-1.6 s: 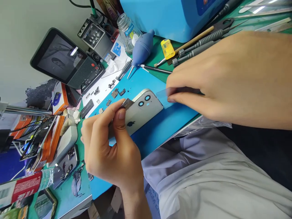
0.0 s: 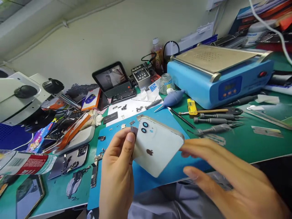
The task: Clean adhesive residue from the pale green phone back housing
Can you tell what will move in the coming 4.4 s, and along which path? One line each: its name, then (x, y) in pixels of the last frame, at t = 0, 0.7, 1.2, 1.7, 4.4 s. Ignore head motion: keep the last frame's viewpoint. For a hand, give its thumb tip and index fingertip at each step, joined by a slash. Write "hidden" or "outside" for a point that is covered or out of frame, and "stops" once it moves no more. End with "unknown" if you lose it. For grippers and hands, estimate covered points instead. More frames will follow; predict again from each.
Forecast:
pale green phone back housing: (156, 146) (161, 158) (159, 163) (160, 157) (172, 147)
small gray metal pry shim: (134, 131) (142, 141) (143, 149) (148, 143) (112, 159)
left hand: (133, 129)/(134, 128) (131, 141)/(130, 138) (130, 150)/(127, 148) (133, 142)/(136, 143) (146, 91)/(150, 99)
right hand: (185, 162)/(179, 149) (196, 156)/(186, 152) (199, 160)/(193, 166) (195, 152)/(190, 155) (187, 143)/(179, 150)

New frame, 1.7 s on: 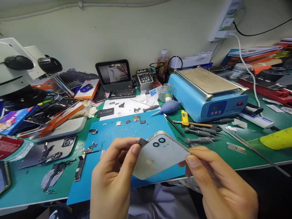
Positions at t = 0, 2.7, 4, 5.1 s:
pale green phone back housing: (158, 156) (166, 149) (162, 152) (151, 155)
small gray metal pry shim: (142, 143) (103, 154) stops
left hand: (136, 140)/(135, 141) (153, 95)/(152, 102) (163, 151)/(155, 155) (138, 152)/(141, 148)
right hand: (189, 155)/(183, 158) (181, 148)/(171, 153) (173, 142)/(164, 146) (237, 150)/(225, 132)

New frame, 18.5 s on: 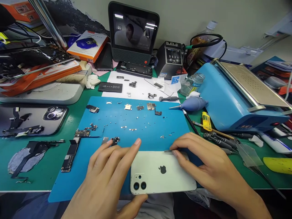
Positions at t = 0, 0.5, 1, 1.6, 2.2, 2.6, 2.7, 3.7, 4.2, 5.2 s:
left hand: (134, 177)/(139, 141) (134, 178)/(139, 142) (136, 178)/(140, 142) (137, 178)/(140, 141) (142, 181)/(138, 140) (140, 179)/(136, 140) (140, 180)/(136, 141) (138, 179)/(134, 138) (142, 181)/(136, 137) (137, 181)/(136, 139)
right hand: (176, 148)/(173, 151) (174, 152)/(174, 153) (174, 149)/(173, 152) (174, 150)/(173, 153) (173, 150)/(171, 151) (173, 150)/(170, 151) (173, 149)/(170, 150) (171, 146)/(167, 150) (176, 155)/(171, 153) (169, 147)/(166, 149)

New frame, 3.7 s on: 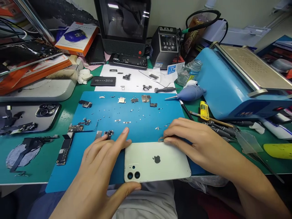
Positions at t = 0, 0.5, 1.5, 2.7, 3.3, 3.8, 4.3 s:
pale green phone back housing: (157, 162) (154, 160) (151, 159) stops
left hand: (134, 169)/(126, 129) (136, 170)/(127, 128) (132, 171)/(128, 130) (137, 173)/(129, 129) (137, 175)/(130, 130) (136, 174)/(128, 130) (140, 175)/(128, 130)
right hand: (165, 135)/(162, 140) (171, 144)/(166, 142) (163, 136)/(161, 139) (164, 139)/(162, 141) (163, 138)/(161, 141) stops

